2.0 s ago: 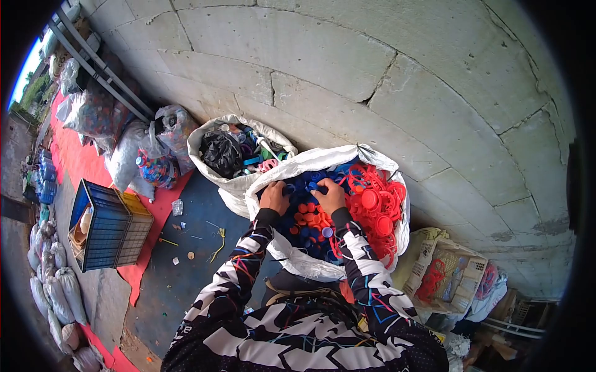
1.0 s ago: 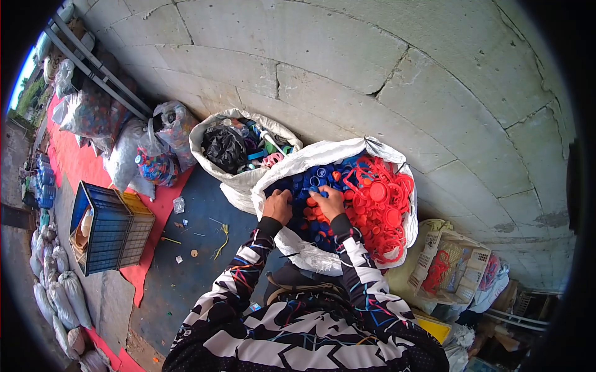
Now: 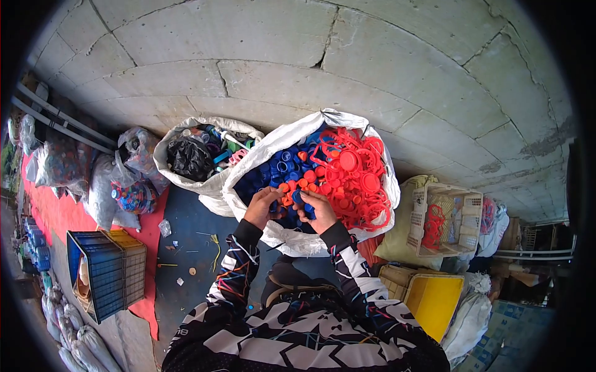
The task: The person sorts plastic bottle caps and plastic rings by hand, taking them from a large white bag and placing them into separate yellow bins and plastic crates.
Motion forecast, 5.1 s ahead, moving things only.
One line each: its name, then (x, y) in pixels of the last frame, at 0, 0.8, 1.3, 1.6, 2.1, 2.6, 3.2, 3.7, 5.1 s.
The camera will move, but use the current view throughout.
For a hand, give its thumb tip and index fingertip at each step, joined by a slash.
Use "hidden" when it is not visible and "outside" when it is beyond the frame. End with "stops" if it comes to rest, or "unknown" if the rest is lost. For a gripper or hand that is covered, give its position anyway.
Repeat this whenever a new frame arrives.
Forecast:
handful of dark blue caps: (275, 206) (377, 280) outside (375, 360) (369, 354) hidden hidden hidden hidden
handful of dark blue caps: (304, 205) (397, 309) outside outside (373, 366) outside hidden hidden hidden
left hand: (280, 190)/(283, 194) (382, 274)/(386, 270) outside/(379, 371) (379, 361)/(379, 360) (378, 356)/(377, 353) (380, 351)/(378, 352) (305, 276)/(307, 280) (285, 229)/(285, 228) (292, 181)/(292, 181)
right hand: (304, 194)/(297, 196) (391, 307)/(396, 291) outside (363, 366)/(370, 364) (366, 363)/(367, 360) (373, 358)/(376, 356) (348, 279)/(352, 274) (330, 214)/(328, 206) (333, 190)/(328, 182)

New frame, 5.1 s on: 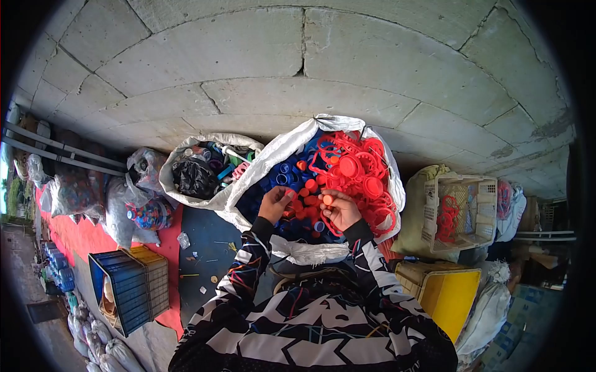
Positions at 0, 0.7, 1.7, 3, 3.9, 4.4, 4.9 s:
handful of red-orange caps: (290, 194) (289, 202) (299, 213) (432, 231) hidden hidden hidden
handful of red-orange caps: (328, 199) (314, 202) (312, 209) (440, 238) hidden hidden hidden
left hand: (290, 195)/(291, 194) (285, 202)/(294, 194) (298, 210)/(305, 201) (433, 228)/(435, 226) (426, 244)/(427, 234) (326, 245)/(323, 243) (336, 233)/(323, 233)
right hand: (332, 201)/(325, 193) (315, 215)/(309, 207) (318, 204)/(313, 203) (439, 246)/(442, 229) (445, 216)/(447, 208) (352, 231)/(350, 225) (380, 220)/(384, 210)

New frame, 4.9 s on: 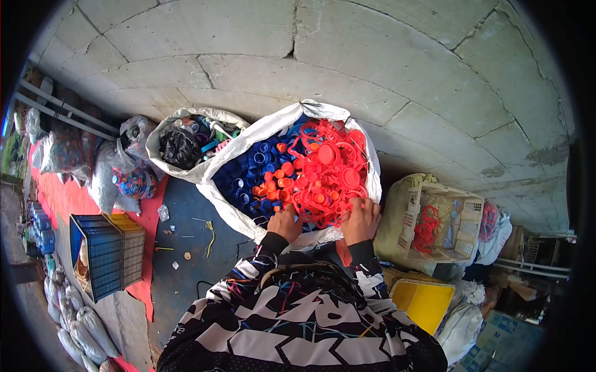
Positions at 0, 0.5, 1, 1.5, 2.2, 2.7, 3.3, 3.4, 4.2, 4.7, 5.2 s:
bunch of red plastic rings: (335, 206) (335, 206) (352, 211) (311, 203) (305, 200) (320, 200) (344, 208) (360, 208) (423, 231) stops
left hand: (304, 219)/(291, 216) (305, 210)/(296, 208) (297, 209)/(299, 208) (277, 203)/(283, 202) (260, 197)/(266, 195) (285, 197)/(293, 194) (333, 194)/(341, 193) (352, 194)/(360, 194) (424, 235)/(424, 231) (372, 227)/(372, 223) (291, 242)/(285, 233)
right hand: (350, 212)/(356, 202) (364, 213)/(370, 207) (381, 214)/(390, 203) (347, 209)/(345, 203) (346, 207)/(343, 198) (351, 215)/(355, 205) (375, 242)/(374, 228) (389, 246)/(390, 232) (433, 254)/(434, 252) (411, 215)/(418, 207) (309, 230)/(300, 221)

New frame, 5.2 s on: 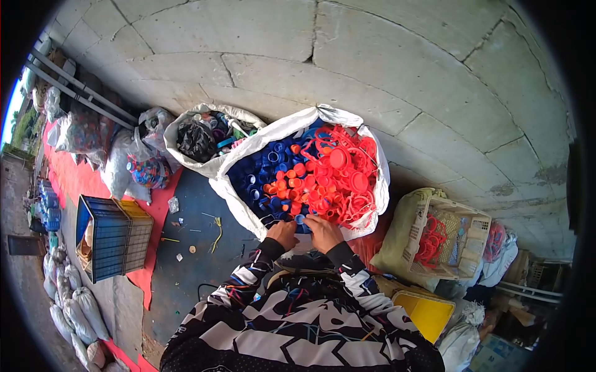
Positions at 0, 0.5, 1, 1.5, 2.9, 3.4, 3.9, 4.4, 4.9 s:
light blue plastic lids: hidden hidden hidden hidden (316, 204) (305, 198) (321, 201) (401, 301) (407, 341)
light blue plastic ring: hidden hidden (337, 212) (337, 215) (331, 217) (325, 215) (349, 216) (401, 314) (394, 347)
left hand: (296, 241)/(291, 231) (298, 232)/(295, 224) (308, 226)/(297, 226) (301, 216)/(294, 216) (308, 206)/(310, 207) (304, 191)/(309, 188) (318, 188)/(328, 190) (410, 294)/(408, 297) (411, 336)/(408, 337)
right hand: (314, 231)/(307, 220) (319, 227)/(310, 213) (333, 221)/(345, 200) (334, 228)/(334, 219) (334, 206)/(332, 211) (337, 202)/(328, 202) (358, 214)/(354, 206) (401, 316)/(406, 310) (384, 352)/(387, 351)

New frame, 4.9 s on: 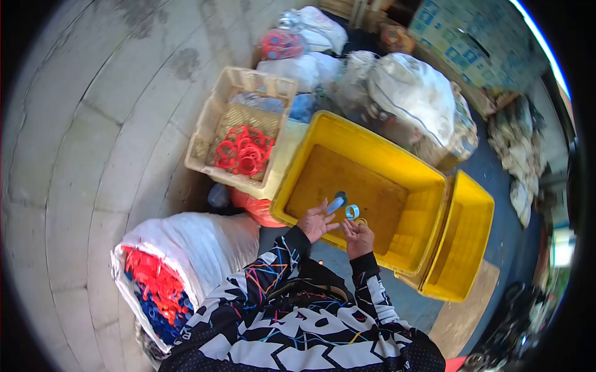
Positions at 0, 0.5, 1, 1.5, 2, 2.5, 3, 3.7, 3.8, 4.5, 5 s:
tangle of red plastic rings: hidden hidden hidden hidden (157, 295) (154, 292) (155, 299) (162, 308) (162, 311) (150, 310) (154, 315)
left hand: (323, 202)/(330, 202) (201, 279)/(202, 272) (174, 327)/(171, 328) (185, 321)/(179, 319) (171, 308)/(163, 306) (158, 301)/(162, 295) (152, 313)/(152, 309) (159, 321)/(158, 319) (158, 324)/(158, 321) (144, 323)/(142, 321) (146, 330)/(145, 327)
right hand: (355, 228)/(357, 220) (240, 232)/(241, 217) (177, 311)/(172, 308) (188, 310)/(179, 300) (165, 299)/(161, 293) (150, 291)/(155, 289) (152, 284)/(153, 275) (159, 284)/(161, 278) (144, 288)/(147, 284) (138, 301)/(138, 298) (184, 230)/(183, 224)

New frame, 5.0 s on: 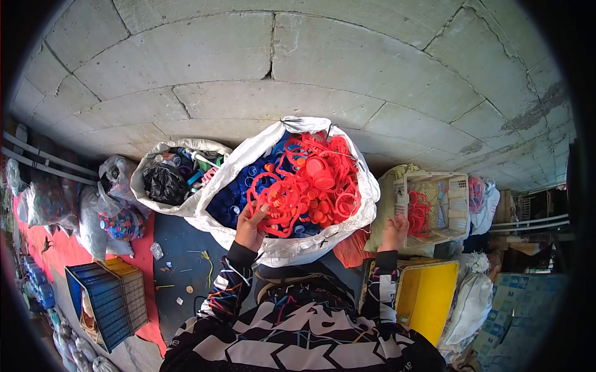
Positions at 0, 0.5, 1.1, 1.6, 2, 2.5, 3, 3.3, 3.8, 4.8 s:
tangle of red plastic rings: (277, 204) (270, 206) (271, 196) (280, 195) (307, 194) (383, 210) (438, 217) (422, 212) stops
left hand: (263, 207)/(263, 202) (253, 215)/(257, 208) (253, 206)/(258, 197) (264, 204)/(267, 199) (284, 204)/(288, 198) (387, 216)/(389, 211) (451, 217)/(451, 214) (436, 218)/(435, 218) (361, 226)/(360, 227) (243, 212)/(231, 201)
right hand: (391, 217)/(397, 215) (342, 169)/(347, 166) (347, 161)/(351, 158) (362, 177)/(360, 175) (347, 211)/(349, 212) (416, 230)/(418, 231) (458, 236)/(459, 235) (435, 231)/(434, 229) (407, 208)/(412, 202) (252, 186)/(246, 165)

